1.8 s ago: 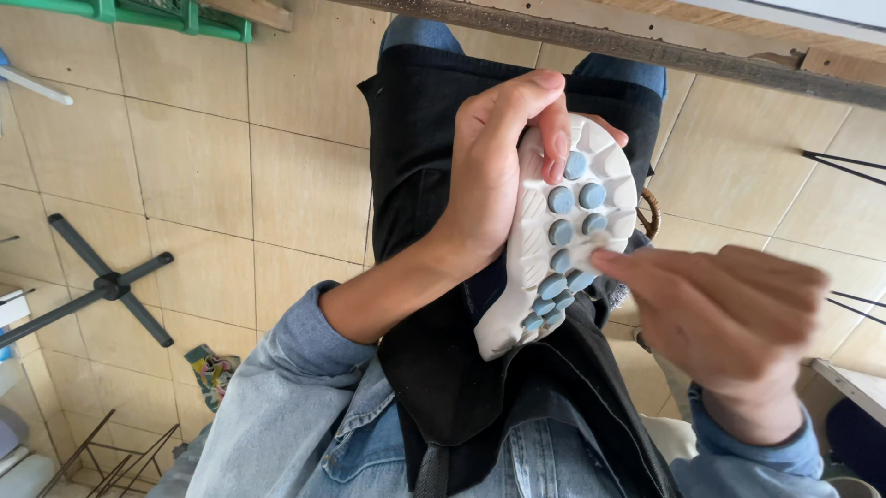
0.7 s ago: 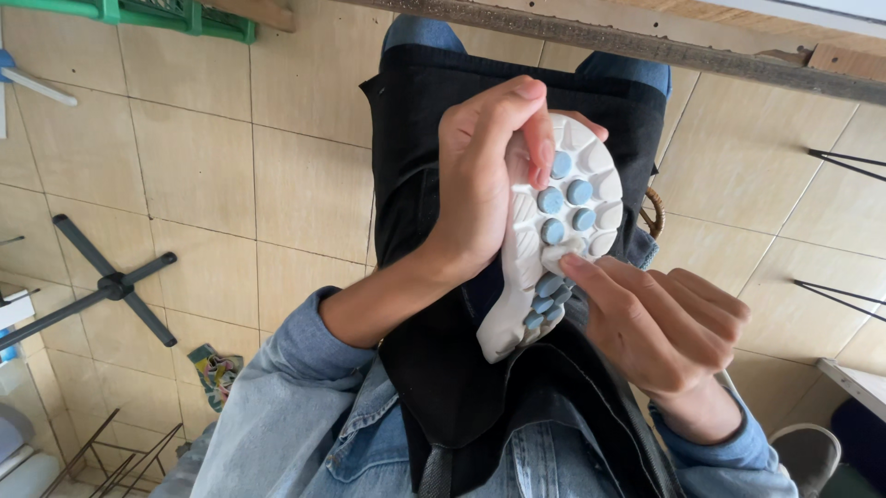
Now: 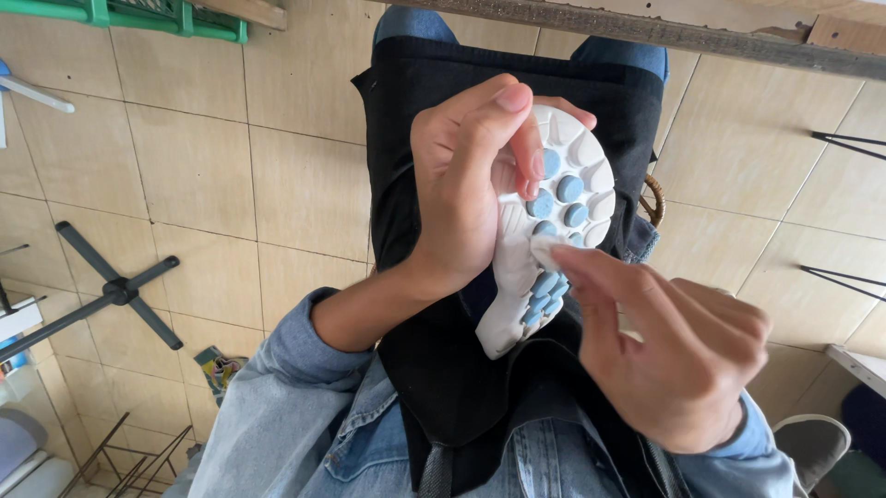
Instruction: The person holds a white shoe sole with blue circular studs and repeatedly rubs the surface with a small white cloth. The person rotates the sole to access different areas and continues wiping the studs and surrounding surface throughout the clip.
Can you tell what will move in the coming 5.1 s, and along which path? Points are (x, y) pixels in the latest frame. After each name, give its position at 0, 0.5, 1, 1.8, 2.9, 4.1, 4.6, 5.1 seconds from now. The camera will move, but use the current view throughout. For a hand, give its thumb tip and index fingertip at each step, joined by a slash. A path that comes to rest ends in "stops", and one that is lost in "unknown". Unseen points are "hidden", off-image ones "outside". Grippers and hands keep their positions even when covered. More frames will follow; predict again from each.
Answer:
shoe with white sole and blue studs: (545, 231) (543, 235) (536, 236) (540, 244) (533, 226) (538, 216) (535, 209) (549, 209)
small white cloth: (544, 250) (571, 255) (550, 265) (570, 276) (556, 244) (551, 225) (579, 207) (567, 224)
left hand: (518, 93)/(532, 183) (509, 100)/(524, 194) (502, 102)/(514, 193) (522, 104)/(533, 196) (566, 98)/(591, 121) (558, 77)/(579, 105) (548, 68)/(570, 97) (561, 62)/(580, 91)
right hand: (591, 247)/(562, 256) (611, 262)/(597, 258) (588, 263)/(578, 261) (603, 284)/(601, 275) (587, 244)/(570, 255) (564, 230)/(566, 221) (616, 202)/(607, 195) (592, 222)/(591, 215)

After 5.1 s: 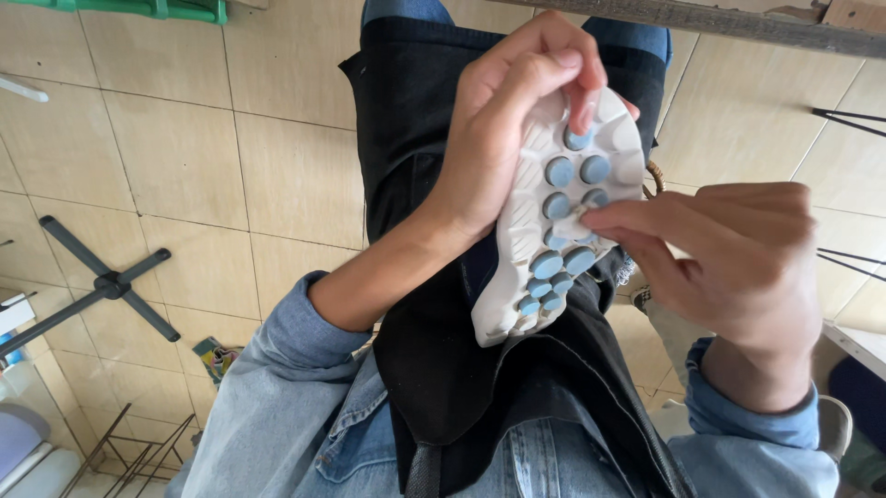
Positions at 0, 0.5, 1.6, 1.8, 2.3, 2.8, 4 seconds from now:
shoe with white sole and blue studs: (556, 219) (548, 217) (541, 231) (543, 234) (550, 239) (546, 252) (548, 253)
small white cloth: (572, 225) (576, 235) (561, 237) (624, 227) (567, 227) (665, 204) (697, 184)
left hand: (571, 59)/(591, 90) (552, 68)/(571, 99) (543, 85)/(564, 111) (562, 85)/(580, 117) (567, 97)/(592, 120) (686, 231)/(699, 148) (686, 275)/(715, 187)
right hand: (598, 224)/(597, 216) (597, 237)/(598, 236) (590, 253)/(583, 245) (676, 228)/(657, 230) (604, 226)/(593, 223) (683, 203)/(671, 193) (699, 176)/(715, 192)

